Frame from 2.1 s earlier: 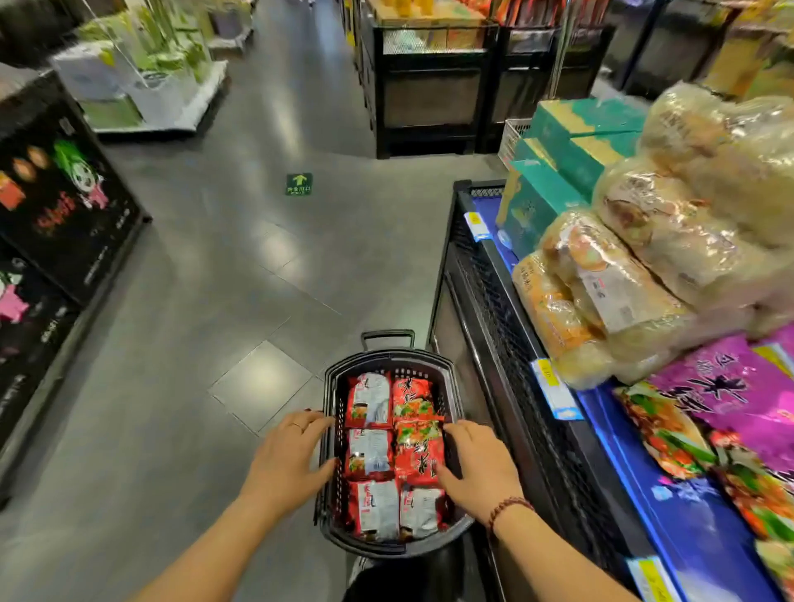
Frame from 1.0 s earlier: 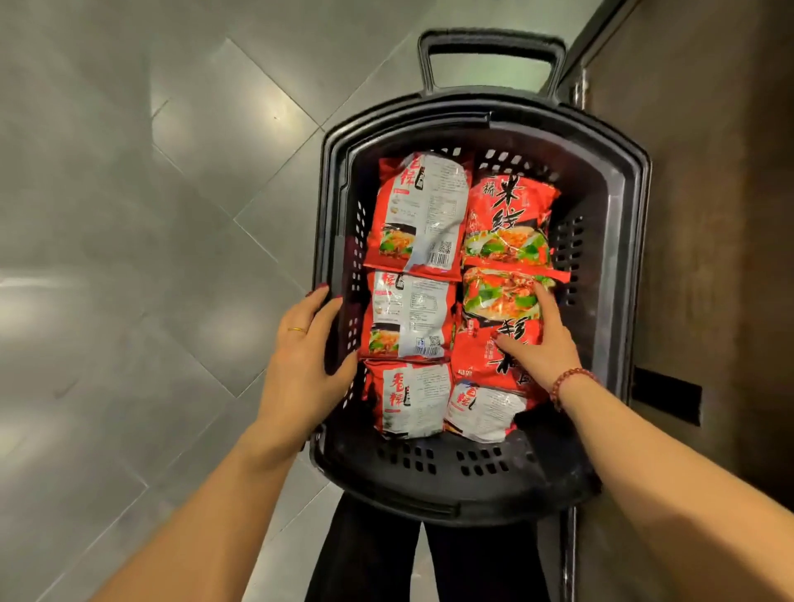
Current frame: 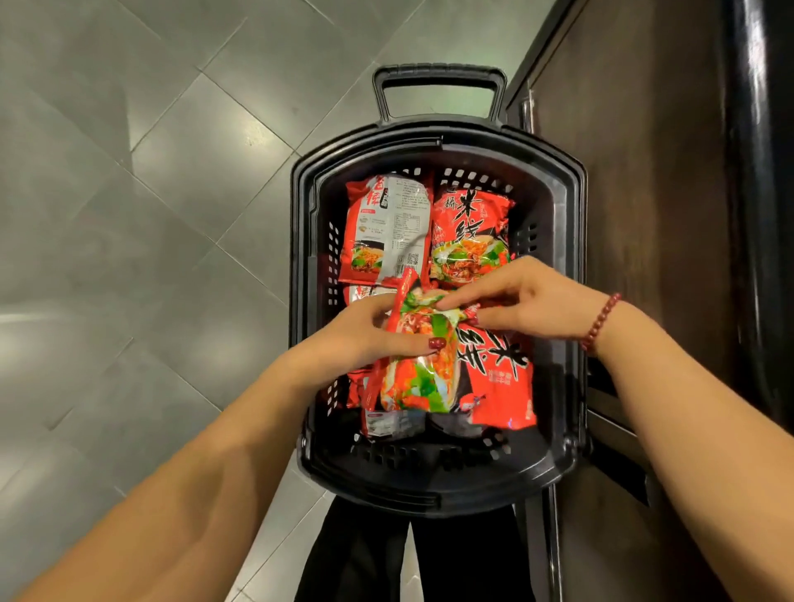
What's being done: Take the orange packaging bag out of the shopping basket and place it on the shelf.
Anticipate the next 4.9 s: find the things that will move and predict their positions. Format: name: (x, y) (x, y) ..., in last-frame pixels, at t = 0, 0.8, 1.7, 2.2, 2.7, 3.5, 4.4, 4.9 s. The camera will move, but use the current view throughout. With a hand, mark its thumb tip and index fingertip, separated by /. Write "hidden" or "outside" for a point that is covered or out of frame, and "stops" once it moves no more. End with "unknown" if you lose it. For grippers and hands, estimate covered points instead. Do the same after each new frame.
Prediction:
orange rice noodle bag: (457, 357) (423, 308) (370, 348) (305, 380) hidden hidden hidden hidden
orange rice noodle bag: (471, 233) (471, 233) (475, 238) (630, 361) hidden hidden hidden hidden
left hand: (436, 347)/(430, 312) (405, 326)/(402, 309) (367, 372)/(361, 346) (286, 433)/(289, 393) unknown
right hand: (473, 319)/(437, 303) (440, 300)/(437, 286) (464, 244)/(484, 242) (580, 400)/(632, 377) unknown

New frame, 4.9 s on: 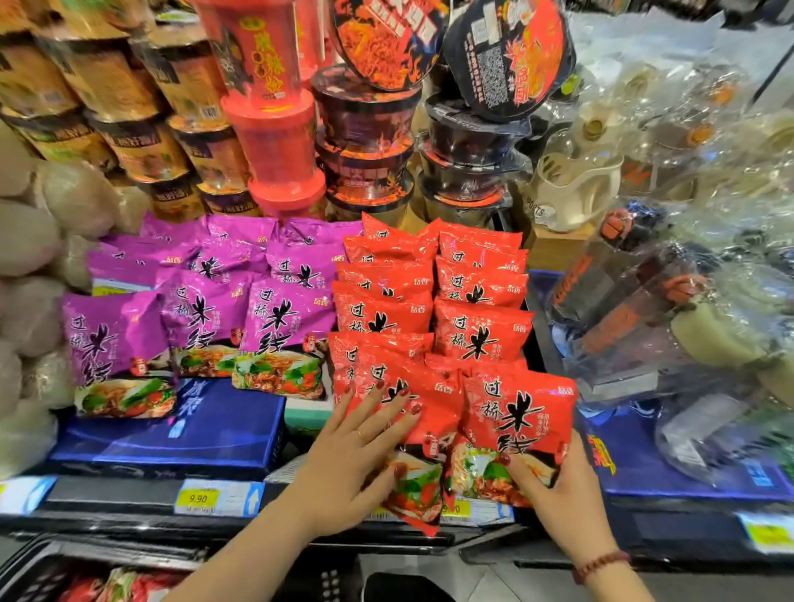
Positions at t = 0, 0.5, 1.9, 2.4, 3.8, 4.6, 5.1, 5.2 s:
orange rice noodle bag: (403, 434) (402, 417) (396, 420) (408, 416) stops
orange rice noodle bag: (511, 434) (496, 416) (497, 422) (489, 412) stops
left hand: (397, 462)/(419, 408) (409, 481)/(426, 400) (427, 474)/(433, 407) (231, 475)/(211, 428) outside outside outside outside
right hand: (504, 461)/(534, 417) (462, 470)/(477, 389) (452, 476)/(471, 403) (273, 472)/(274, 421) outside outside outside outside

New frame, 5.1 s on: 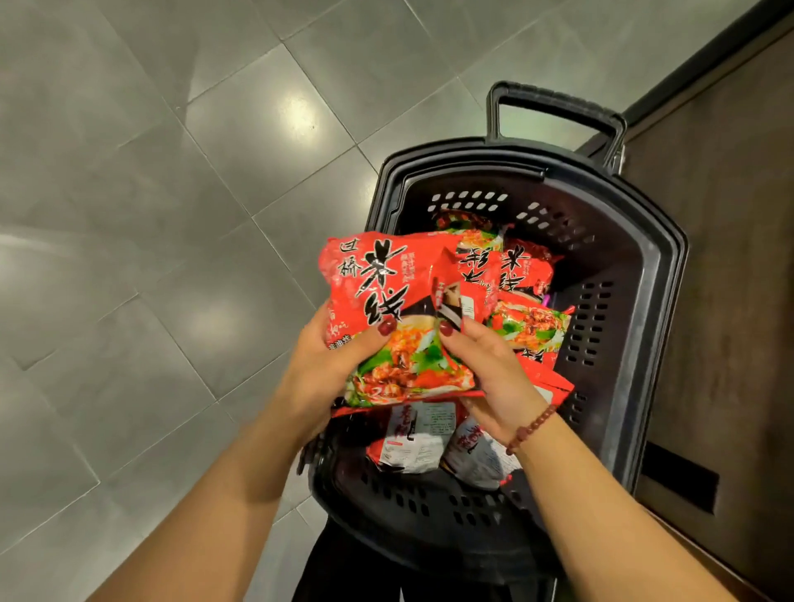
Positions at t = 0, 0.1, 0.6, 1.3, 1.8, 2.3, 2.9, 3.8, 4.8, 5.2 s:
orange rice noodle bag: (399, 317) (357, 325) (313, 348) (335, 456) hidden hidden hidden hidden hidden hidden
orange rice noodle bag: (434, 331) (434, 331) (442, 313) outside hidden hidden hidden hidden hidden hidden
left hand: (396, 332)/(374, 304) (356, 336)/(337, 304) (326, 362)/(294, 329) (366, 491)/(294, 370) unknown
right hand: (424, 340)/(420, 324) (432, 332)/(435, 315) (386, 338)/(457, 303) unknown

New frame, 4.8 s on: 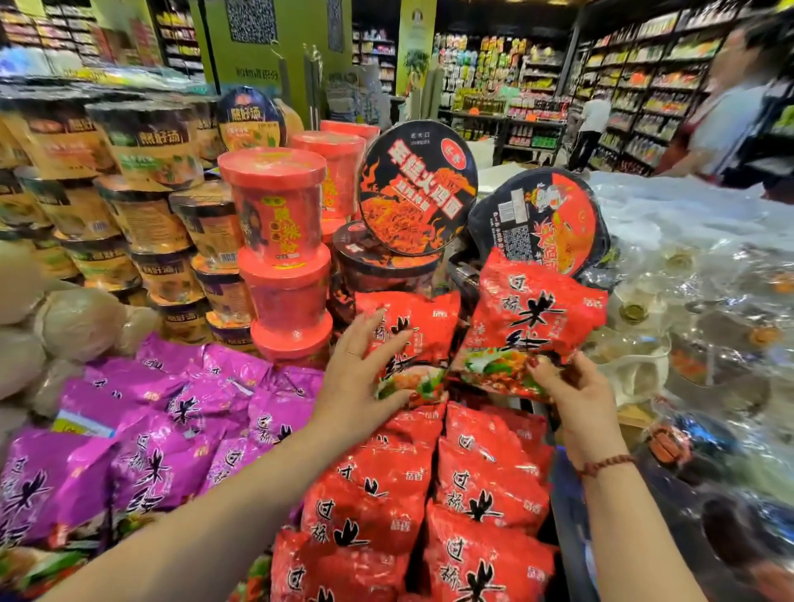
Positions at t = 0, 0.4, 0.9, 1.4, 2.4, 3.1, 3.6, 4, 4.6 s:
orange rice noodle bag: (527, 325) (505, 357) (505, 358) (517, 341) stops
orange rice noodle bag: (407, 344) (413, 343) (414, 346) (420, 334) stops
left hand: (411, 390)/(408, 329) (412, 401)/(437, 350) (400, 387)/(418, 344) (201, 449)/(209, 393) outside outside outside outside outside
right hand: (530, 365)/(536, 351) (509, 390)/(512, 380) (515, 382)/(531, 360) (286, 429)/(304, 367) outside outside outside outside outside

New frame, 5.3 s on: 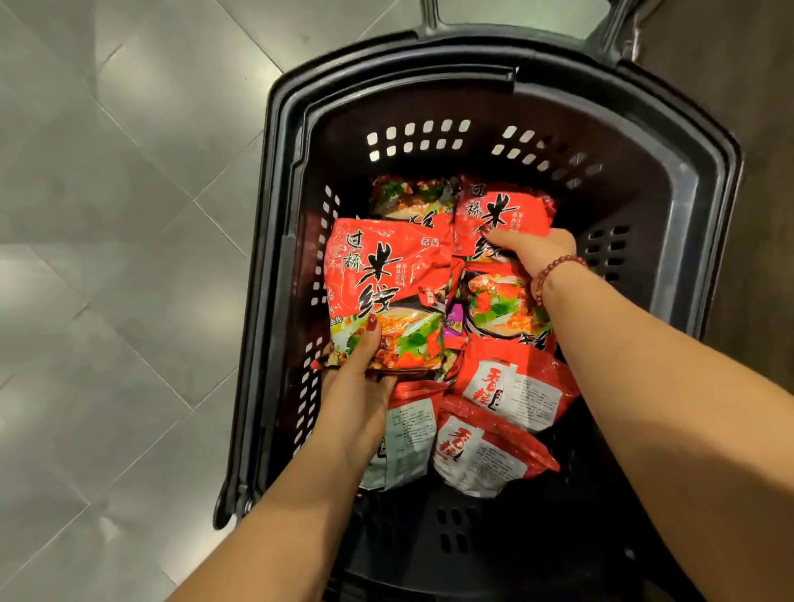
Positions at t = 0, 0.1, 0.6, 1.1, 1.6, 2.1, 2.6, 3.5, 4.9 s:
orange rice noodle bag: (387, 295) (388, 295) (341, 296) hidden hidden hidden hidden hidden hidden
orange rice noodle bag: (502, 236) (508, 237) outside hidden hidden hidden hidden hidden hidden
left hand: (382, 329)/(386, 322) (382, 330)/(388, 325) (322, 443)/(343, 390) unknown
right hand: (482, 230)/(508, 233) (491, 234)/(512, 229) outside unknown

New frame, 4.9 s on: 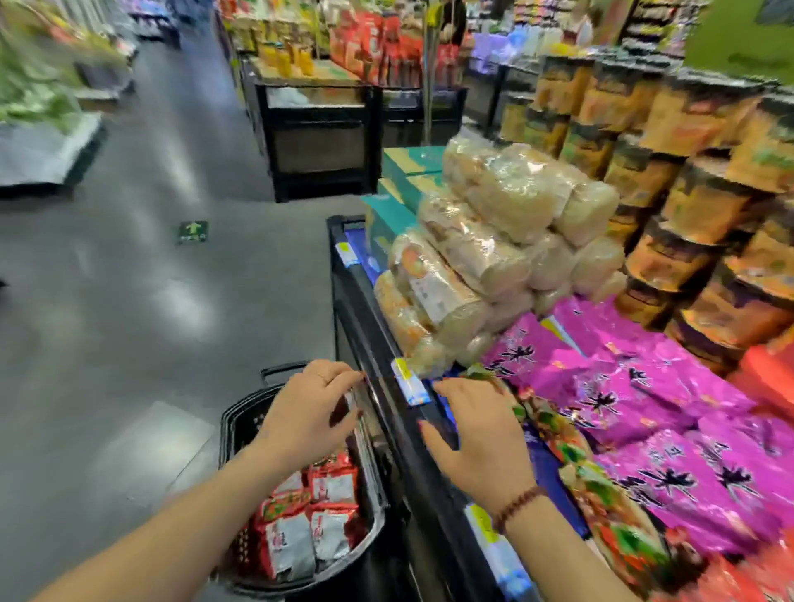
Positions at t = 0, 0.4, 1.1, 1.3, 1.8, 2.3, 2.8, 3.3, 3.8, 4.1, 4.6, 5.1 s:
orange rice noodle bag: (335, 531) (335, 531) (335, 531) (327, 533) (308, 499) (242, 504) (211, 541) (216, 539) (226, 420) (279, 367) (450, 372) (704, 493)
orange rice noodle bag: (287, 546) (287, 546) (287, 546) (287, 546) (287, 546) (287, 546) (294, 536) (293, 530) (312, 394) (354, 340) (579, 359) outside
left hand: (355, 412)/(358, 385) (219, 428)/(221, 411) (244, 522)/(234, 505) (243, 528)/(233, 507) (287, 528)/(272, 493) (257, 512)/(238, 502) (210, 542)/(197, 533) (215, 537)/(202, 533) (204, 424)/(217, 416) (260, 380)/(273, 361) (439, 417)/(444, 369) (732, 590)/(684, 488)
right hand: (425, 425)/(435, 394) (311, 426)/(321, 405) (315, 508)/(325, 492) (322, 522)/(332, 506) (309, 485)/(315, 489) (271, 473)/(267, 479) (264, 550)/(299, 530) (286, 529)/(298, 509) (299, 404)/(314, 402) (337, 342)/(368, 341) (500, 387)/(572, 374) outside

